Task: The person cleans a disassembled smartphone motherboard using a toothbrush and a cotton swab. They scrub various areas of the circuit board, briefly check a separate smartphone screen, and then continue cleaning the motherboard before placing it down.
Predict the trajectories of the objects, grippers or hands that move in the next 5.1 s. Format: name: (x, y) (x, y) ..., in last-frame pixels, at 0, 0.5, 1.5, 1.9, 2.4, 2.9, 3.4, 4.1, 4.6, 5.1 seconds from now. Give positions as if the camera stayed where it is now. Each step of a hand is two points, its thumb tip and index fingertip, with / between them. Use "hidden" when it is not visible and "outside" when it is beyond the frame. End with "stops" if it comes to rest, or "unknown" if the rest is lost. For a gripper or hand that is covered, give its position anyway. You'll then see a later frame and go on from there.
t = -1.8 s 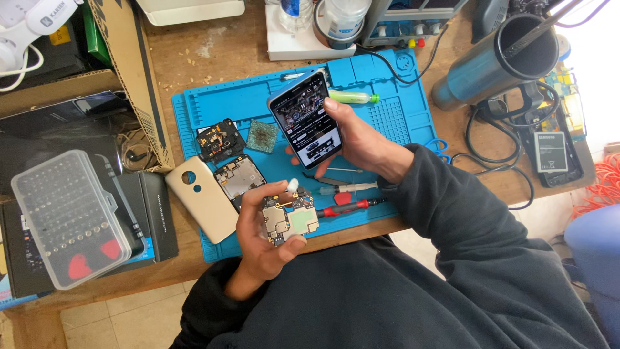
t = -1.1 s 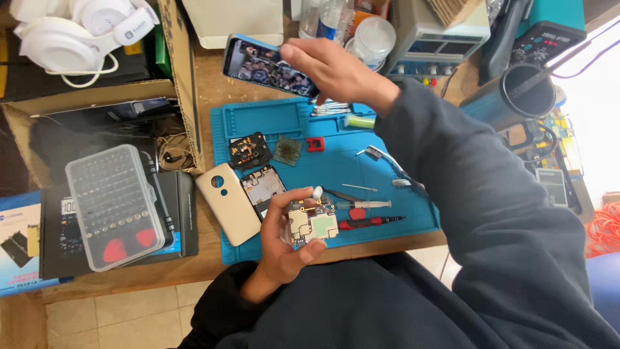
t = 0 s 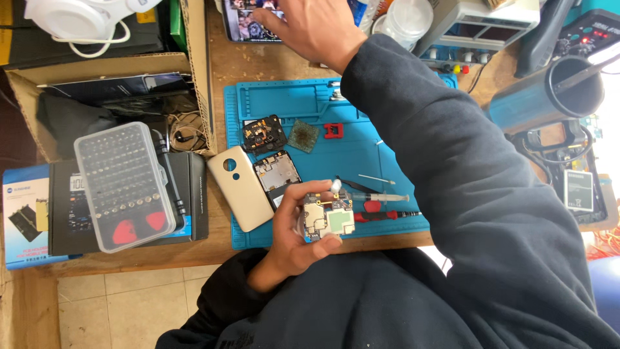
phone motherboard: (327, 216) (330, 215) (371, 216) (369, 213) (364, 215) (369, 216) (365, 216) (344, 200) (351, 205) (359, 212)
white and purple toothbrush: (430, 163) (430, 163) (409, 169) (447, 124) (418, 222) (406, 220) (424, 203) (451, 172) (426, 176) (426, 176)
small white cotton wad: (336, 185) (329, 187) (377, 191) (415, 141) (401, 142) (401, 142) (401, 142) (401, 142) (397, 139) (392, 204)
left hand: (335, 238)/(326, 187) (341, 235)/(318, 190) (380, 238)/(372, 187) (378, 238)/(369, 187) (373, 246)/(361, 187) (379, 246)/(368, 191) (371, 245)/(359, 187) (355, 224)/(332, 174) (361, 228)/(344, 178) (368, 239)/(354, 185)

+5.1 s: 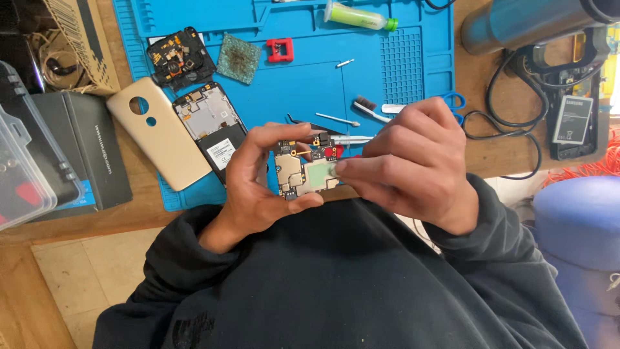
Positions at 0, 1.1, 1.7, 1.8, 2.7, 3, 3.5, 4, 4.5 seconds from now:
phone motherboard: (306, 167) (311, 173) (313, 178) (315, 178) (318, 189) (317, 177) (317, 185) (320, 181) (325, 174)
small white cotton wad: (334, 170) (315, 186) (319, 194) (322, 194) (303, 180) (300, 202) (304, 167) (315, 162) (384, 132)
left hand: (317, 201)/(299, 131) (323, 209)/(309, 140) (325, 213)/(312, 145) (326, 211)/(314, 145) (340, 212)/(329, 151) (333, 203)/(332, 151) (338, 209)/(329, 146) (339, 202)/(329, 147) (335, 202)/(325, 141)
right hand: (343, 178)/(341, 164) (335, 197)/(320, 182) (337, 206)/(325, 189) (335, 205)/(327, 190) (318, 183)/(317, 178) (315, 200)/(316, 197) (322, 190)/(309, 164) (314, 171)/(328, 158) (382, 135)/(394, 143)

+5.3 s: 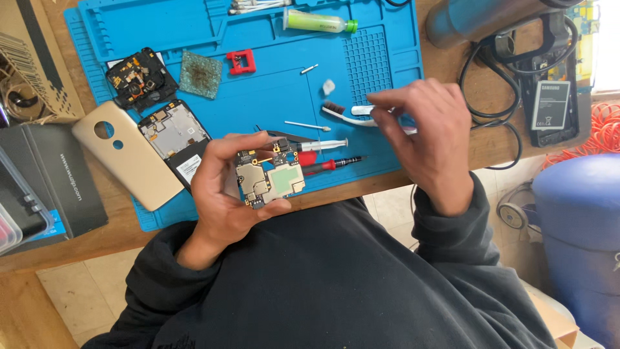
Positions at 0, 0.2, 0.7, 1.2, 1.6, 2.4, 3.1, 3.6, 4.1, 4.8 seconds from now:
phone motherboard: (269, 174) (268, 177) (273, 179) (276, 180) (279, 181) (259, 184) (255, 184) (246, 180) (248, 173) (217, 164)
white and purple toothbrush: (366, 122) (369, 123) (384, 150) (329, 151) (305, 202) (383, 116) (382, 103) (374, 100) (383, 106) (383, 106)
left hand: (283, 206)/(257, 141) (283, 211)/(256, 145) (288, 213)/(263, 143) (290, 210)/(267, 143) (287, 210)/(273, 146) (275, 218)/(249, 152) (275, 216)/(249, 146) (254, 217)/(231, 131) (264, 202)/(219, 130) (239, 192)/(181, 136)
right hand: (374, 106)/(374, 101) (378, 137)/(390, 129) (398, 153)/(397, 144) (358, 152)/(353, 139) (327, 200)/(323, 183) (391, 121)/(404, 103) (392, 111)/(393, 105) (383, 107)/(389, 106) (406, 126)/(413, 123) (292, 133)/(318, 123)

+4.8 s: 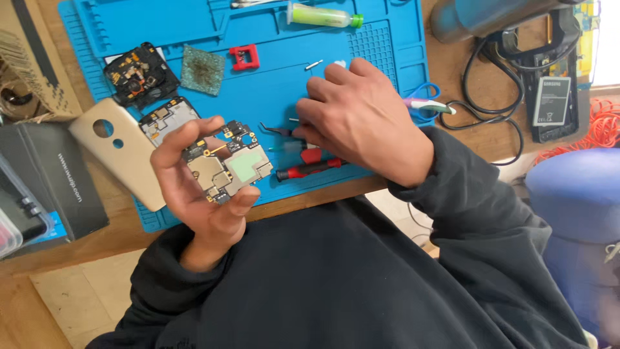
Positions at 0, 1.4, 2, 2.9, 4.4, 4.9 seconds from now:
phone motherboard: (226, 162) (257, 185) (252, 179) (259, 181) (362, 108) (308, 103)
black curved tweezers: (285, 132) (280, 191) (284, 188) (299, 184) (363, 115) (279, 92)
left hand: (248, 190)/(190, 133) (266, 234)/(238, 138) (255, 230)/(230, 131) (269, 225)/(236, 136) (278, 271)/(286, 263) (234, 258)/(240, 246)
right hand: (296, 131)/(323, 120) (315, 167)/(300, 163) (315, 171)/(302, 162) (312, 175)/(307, 160) (402, 114)/(408, 103) (339, 93)/(351, 88)

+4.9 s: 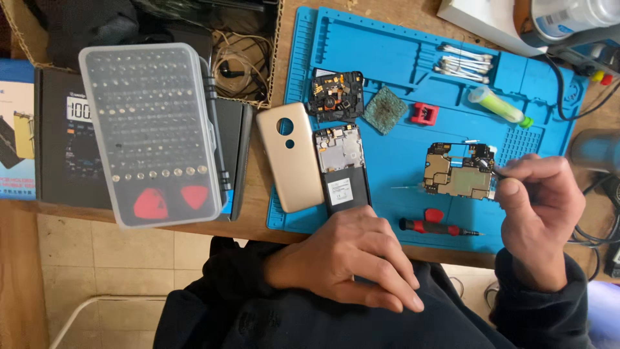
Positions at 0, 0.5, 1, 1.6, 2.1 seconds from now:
phone motherboard: (460, 171) (379, 137) (335, 92) (351, 94) (372, 89)
black curved tweezers: (500, 174) (422, 130) (375, 85) (398, 86) (422, 78)
left hand: (399, 304)/(419, 298) (390, 299)/(395, 294) (398, 298)/(403, 287) (415, 297)/(418, 284) (413, 292)/(417, 281)
right hand: (508, 181)/(513, 179) (427, 134)/(436, 129) (385, 100)/(387, 80) (403, 102)/(399, 76) (424, 80)/(429, 73)

